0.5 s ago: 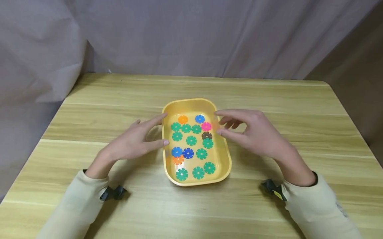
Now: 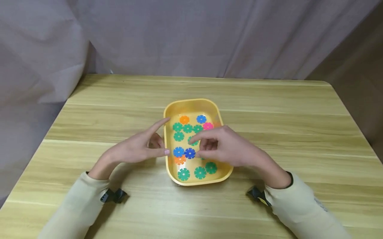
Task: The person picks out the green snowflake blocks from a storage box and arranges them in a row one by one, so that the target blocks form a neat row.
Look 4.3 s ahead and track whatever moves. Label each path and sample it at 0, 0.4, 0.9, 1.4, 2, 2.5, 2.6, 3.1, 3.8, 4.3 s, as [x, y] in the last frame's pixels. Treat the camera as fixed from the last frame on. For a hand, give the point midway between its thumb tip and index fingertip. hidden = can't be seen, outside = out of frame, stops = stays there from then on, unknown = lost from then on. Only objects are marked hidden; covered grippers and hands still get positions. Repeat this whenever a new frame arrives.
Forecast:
green snowflake block: [184, 174] [184, 174] [184, 174] [184, 174] [184, 174] [183, 177] [183, 176] [179, 171] [190, 139] [203, 120]

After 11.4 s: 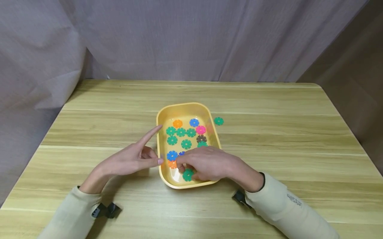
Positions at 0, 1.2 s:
green snowflake block: [188, 175] [201, 133]
right hand: [197, 174] [207, 136]

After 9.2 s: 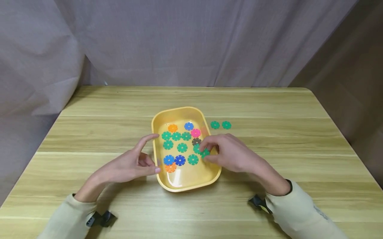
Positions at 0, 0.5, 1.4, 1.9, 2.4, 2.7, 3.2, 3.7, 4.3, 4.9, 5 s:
green snowflake block: [205, 153] [213, 139] [222, 126] [228, 122] [235, 117] [238, 116] [240, 117] [238, 123] stops
right hand: [210, 155] [218, 141] [228, 127] [234, 123] [241, 118] [243, 116] [245, 117] [244, 122] [243, 124] [244, 124] [244, 121]

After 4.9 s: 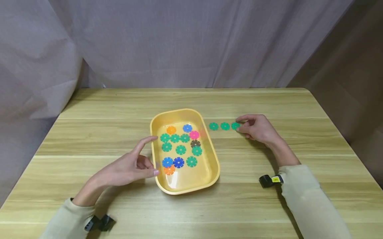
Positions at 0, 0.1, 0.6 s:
right hand: [242, 125] [243, 122] [233, 117]

